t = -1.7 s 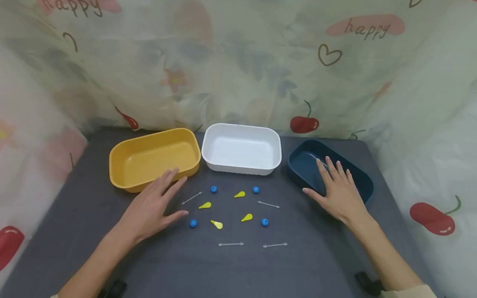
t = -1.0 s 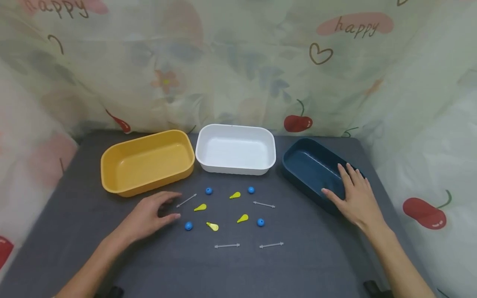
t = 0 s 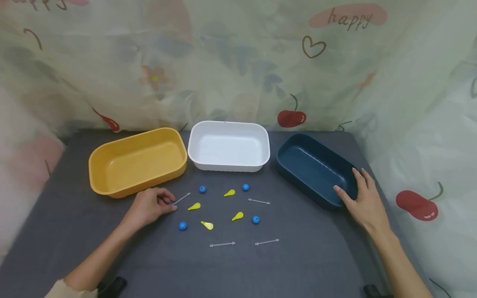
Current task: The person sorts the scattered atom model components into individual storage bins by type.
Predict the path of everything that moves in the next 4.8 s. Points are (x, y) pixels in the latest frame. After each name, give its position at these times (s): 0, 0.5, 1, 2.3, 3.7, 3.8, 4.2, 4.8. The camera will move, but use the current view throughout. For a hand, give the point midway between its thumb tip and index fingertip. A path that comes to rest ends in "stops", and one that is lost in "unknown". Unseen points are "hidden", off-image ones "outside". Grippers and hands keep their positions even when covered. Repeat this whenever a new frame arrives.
gray plastic connector rod: (181, 199) (182, 199) (184, 195) (221, 161) (278, 146) (284, 146) (297, 145) (309, 145)
left hand: (178, 202) (176, 199) (178, 195) (213, 162) (269, 146) (273, 146) (287, 145) (299, 144)

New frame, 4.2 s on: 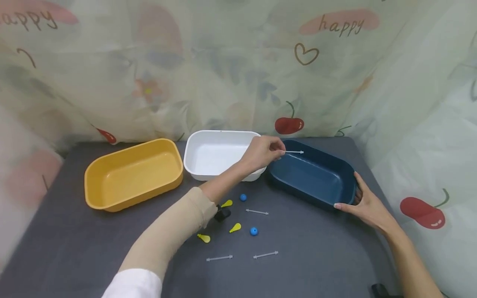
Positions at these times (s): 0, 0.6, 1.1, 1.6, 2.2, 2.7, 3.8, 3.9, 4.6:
gray plastic connector rod: (294, 152) (307, 152) (312, 155) (313, 163) (308, 169) stops
left hand: (283, 152) (297, 150) (302, 154) (303, 159) (299, 164) (300, 162) (290, 168) (287, 171) (265, 188)

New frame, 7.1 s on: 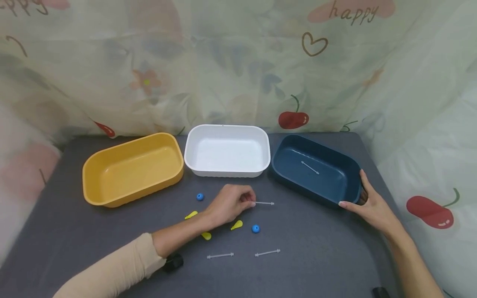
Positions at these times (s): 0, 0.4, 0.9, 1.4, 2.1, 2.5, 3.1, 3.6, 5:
gray plastic connector rod: (264, 203) (271, 200) (286, 186) (296, 176) (308, 163) (317, 166) (319, 171) (317, 174) (308, 184)
left hand: (254, 201) (261, 193) (273, 183) (285, 172) (297, 161) (305, 161) (306, 166) (306, 168) (308, 163)

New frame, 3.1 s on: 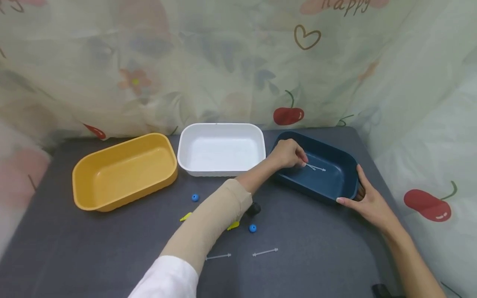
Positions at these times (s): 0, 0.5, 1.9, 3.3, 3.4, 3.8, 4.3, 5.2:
gray plastic connector rod: (315, 167) (314, 171) (305, 181) hidden hidden hidden hidden hidden
left hand: (303, 163) (302, 164) (304, 159) (284, 181) (282, 186) (275, 208) (264, 232) (259, 251)

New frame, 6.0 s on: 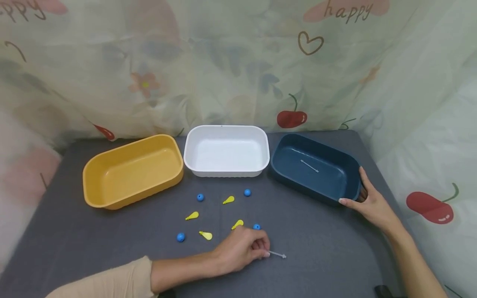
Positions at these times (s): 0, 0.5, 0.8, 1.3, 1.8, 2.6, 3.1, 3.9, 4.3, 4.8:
gray plastic connector rod: (277, 254) (284, 235) (294, 225) (293, 188) (296, 175) (314, 165) (317, 164) (312, 171) (308, 174) hidden
left hand: (268, 248) (278, 232) (282, 218) (281, 187) (285, 172) (302, 161) (306, 160) (301, 165) (299, 164) (308, 161)

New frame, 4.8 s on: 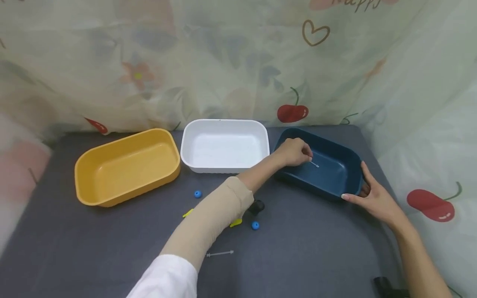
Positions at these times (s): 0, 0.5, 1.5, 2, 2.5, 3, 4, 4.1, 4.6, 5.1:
gray plastic connector rod: (220, 253) (220, 253) (220, 253) (220, 253) (220, 253) (220, 253) (219, 262) (221, 258) (231, 258) (246, 226)
left hand: (309, 158) (302, 160) (250, 181) (229, 196) (217, 220) (214, 242) (214, 254) (215, 254) (223, 250) (233, 221)

